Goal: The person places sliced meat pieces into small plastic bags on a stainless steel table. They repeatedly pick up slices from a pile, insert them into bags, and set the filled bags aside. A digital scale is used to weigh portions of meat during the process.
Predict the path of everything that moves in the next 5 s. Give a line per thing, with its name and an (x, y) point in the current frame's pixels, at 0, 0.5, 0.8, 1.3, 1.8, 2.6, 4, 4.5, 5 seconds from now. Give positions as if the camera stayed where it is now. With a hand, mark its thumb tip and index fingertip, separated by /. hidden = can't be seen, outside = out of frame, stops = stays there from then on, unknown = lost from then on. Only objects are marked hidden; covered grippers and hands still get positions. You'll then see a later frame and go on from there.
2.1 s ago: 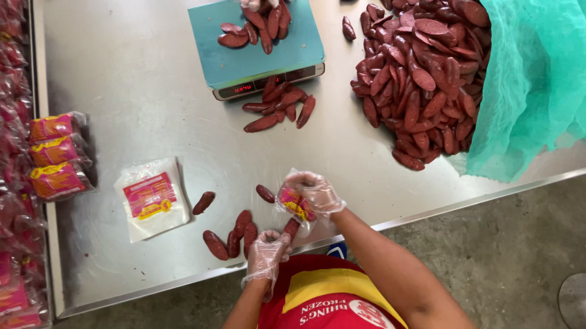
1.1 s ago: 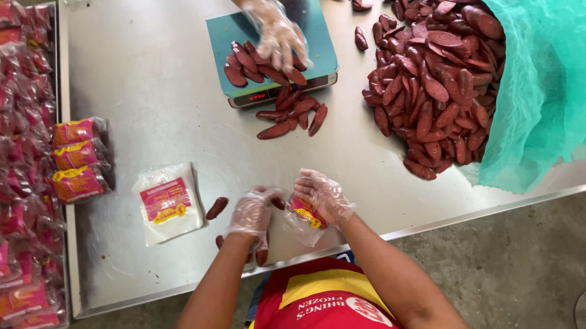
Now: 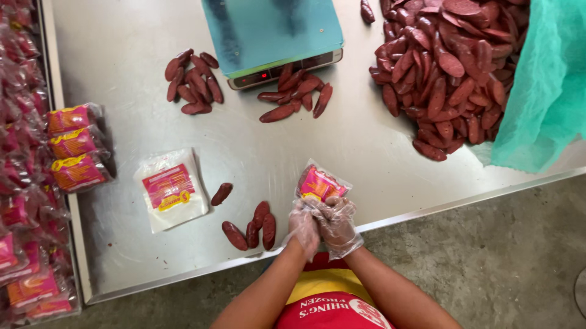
red meat slice: (261, 214) (261, 214) (261, 214) (261, 214) (261, 214) (261, 214) (299, 227) hidden hidden
left hand: (311, 203)/(315, 194) (263, 256)/(250, 226) (248, 239)/(246, 228) (300, 211)/(298, 204) (231, 198)/(226, 190) (313, 222)/(312, 222) (301, 230)/(307, 218) (303, 206)/(314, 203) (274, 231)/(270, 220)
right hand: (315, 214)/(311, 200) (308, 222)/(312, 202) (312, 219)/(305, 203) (309, 220)/(306, 207) (324, 218)/(311, 198) (316, 227)/(313, 211) (302, 219)/(299, 204) (306, 221)/(298, 207) (323, 222)/(320, 199)

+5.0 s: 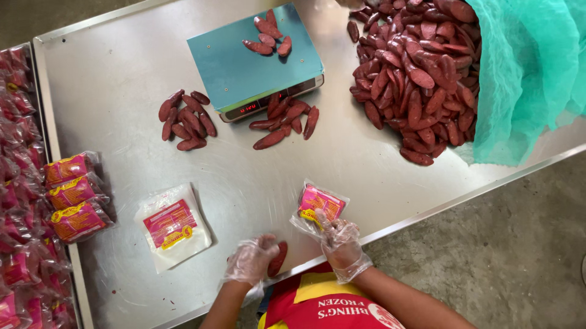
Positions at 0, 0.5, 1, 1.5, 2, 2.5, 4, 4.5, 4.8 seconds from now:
pink-labelled plastic bag: (320, 206) (318, 208) (317, 207) (317, 210) (325, 206) (323, 210) (322, 207) (321, 217) (327, 215)
red meat slice: (245, 265) (245, 265) (245, 265) (245, 265) (245, 265) (268, 256) hidden hidden hidden
red meat slice: (277, 259) (290, 262) (296, 242) hidden hidden hidden hidden hidden hidden
left hand: (278, 248)/(273, 237) (290, 273)/(286, 251) (296, 250)/(297, 240) (326, 243)/(323, 239) (254, 255)/(275, 242) (274, 266)/(265, 253) (297, 218)/(302, 202) (308, 221)/(311, 210) (327, 221)/(323, 220)
right hand: (325, 233)/(320, 210) (322, 238)/(317, 221) (316, 236)/(312, 225) (318, 242)/(310, 227) (325, 238)/(319, 225) (324, 238)/(317, 219) (335, 228)/(334, 202) (337, 219)/(325, 200) (343, 215)/(328, 199)

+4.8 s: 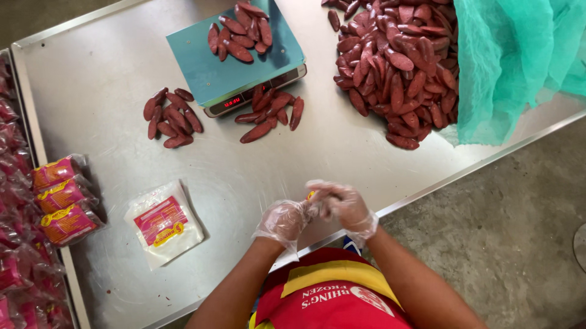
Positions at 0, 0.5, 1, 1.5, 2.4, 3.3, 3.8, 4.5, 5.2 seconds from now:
pink-labelled plastic bag: (312, 203) (320, 200) (329, 217) (300, 206) (292, 227) (265, 239) (178, 243) (91, 235) (91, 235)
left hand: (312, 210)/(309, 209) (303, 205)/(295, 205) (301, 195)/(321, 198) (293, 194)/(294, 190) (261, 222)/(252, 206) (255, 256)/(253, 231) (169, 255)/(172, 236) (149, 153)/(142, 140) (186, 97)/(184, 90)
right hand: (328, 202)/(312, 187) (336, 178)/(313, 181) (324, 188)/(308, 215) (300, 187)/(300, 187) (296, 214)/(293, 209) (260, 241)/(258, 226) (239, 225)/(236, 216) (299, 226)/(299, 219) (278, 222)/(280, 219)

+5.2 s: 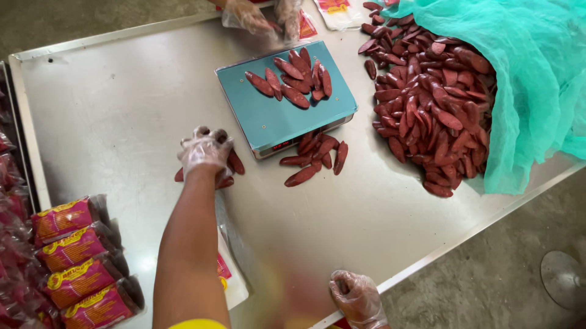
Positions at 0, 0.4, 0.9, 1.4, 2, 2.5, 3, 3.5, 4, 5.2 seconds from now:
pink-labelled plastic bag: (229, 272) (229, 272) (229, 272) (215, 273) (245, 316) (251, 294) (274, 236) (364, 230) (373, 245) (373, 247)
portion of red meat slices: (212, 166) (268, 226) (304, 278) (297, 309) (301, 301) stops
left hand: (233, 145)/(226, 136) (289, 212)/(282, 206) (296, 267)/(290, 249) (236, 292)/(227, 283) (241, 292)/(237, 293) (234, 287)/(237, 278) (253, 258)/(260, 244) (301, 315)/(293, 298) (303, 307)/(300, 285) (339, 260)/(337, 256)
right hand: (332, 282)/(334, 279) (335, 284)/(337, 281) (314, 285)/(321, 254) (291, 297)/(282, 279) (251, 326)/(237, 286) (263, 311)/(264, 286) (300, 255)/(291, 252) (366, 245)/(357, 243) (358, 262)/(358, 253) (360, 270)/(351, 257)

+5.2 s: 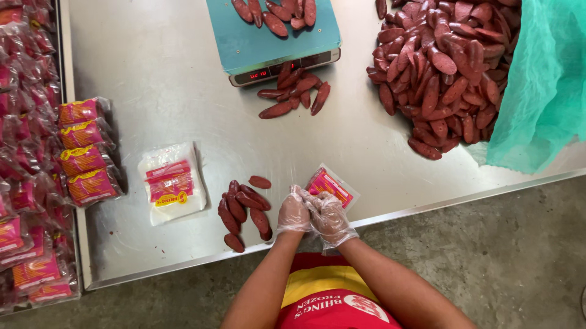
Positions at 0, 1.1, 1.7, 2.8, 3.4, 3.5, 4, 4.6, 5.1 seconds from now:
left hand: (300, 198)/(300, 194) (265, 202)/(266, 193) (308, 207)/(308, 211) (224, 206)/(221, 206) (231, 208)/(226, 201) (228, 207)/(228, 201) (245, 207)/(239, 205) (304, 222)/(305, 220) (296, 219)/(301, 215)
right hand: (308, 206)/(301, 192) (313, 207)/(315, 190) (312, 211)/(308, 194) (323, 213)/(320, 191) (322, 213)/(317, 189) (322, 213)/(317, 189) (323, 211)/(318, 188) (317, 221)/(306, 201) (320, 220)/(311, 205)

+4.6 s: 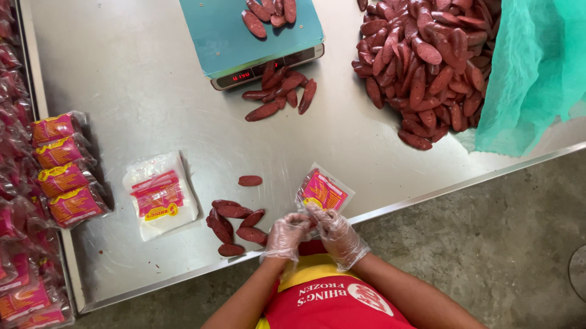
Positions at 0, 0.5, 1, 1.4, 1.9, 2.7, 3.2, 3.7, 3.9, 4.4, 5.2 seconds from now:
pink-labelled plastic bag: (322, 194) (326, 193) (321, 195) (320, 197) (323, 193) (331, 182) (335, 183) (322, 187) (317, 203) (325, 194) (331, 191)
red meat slice: (218, 227) (218, 227) (210, 222) (281, 224) (315, 223) hidden hidden hidden hidden hidden hidden
small red meat slice: (250, 181) (250, 181) (250, 181) (250, 181) (250, 181) (250, 181) (250, 181) (250, 181) (250, 181) (275, 200) hidden
left hand: (308, 225)/(309, 223) (300, 223)/(305, 218) (218, 225)/(203, 224) (275, 231)/(278, 223) (311, 230)/(306, 230) (315, 211)/(320, 206) (331, 213)/(329, 205) (323, 238)/(328, 234) (271, 213)/(277, 206) (269, 207)/(266, 204) (294, 217)/(298, 212)
right hand: (322, 223)/(309, 204) (325, 222)/(315, 208) (341, 203)/(331, 200) (335, 200)/(327, 197) (337, 187)/(328, 187) (308, 211)/(296, 197) (311, 206)/(299, 190) (312, 192)/(300, 184) (322, 175)/(314, 167) (318, 216)/(317, 202) (319, 216)/(318, 204)

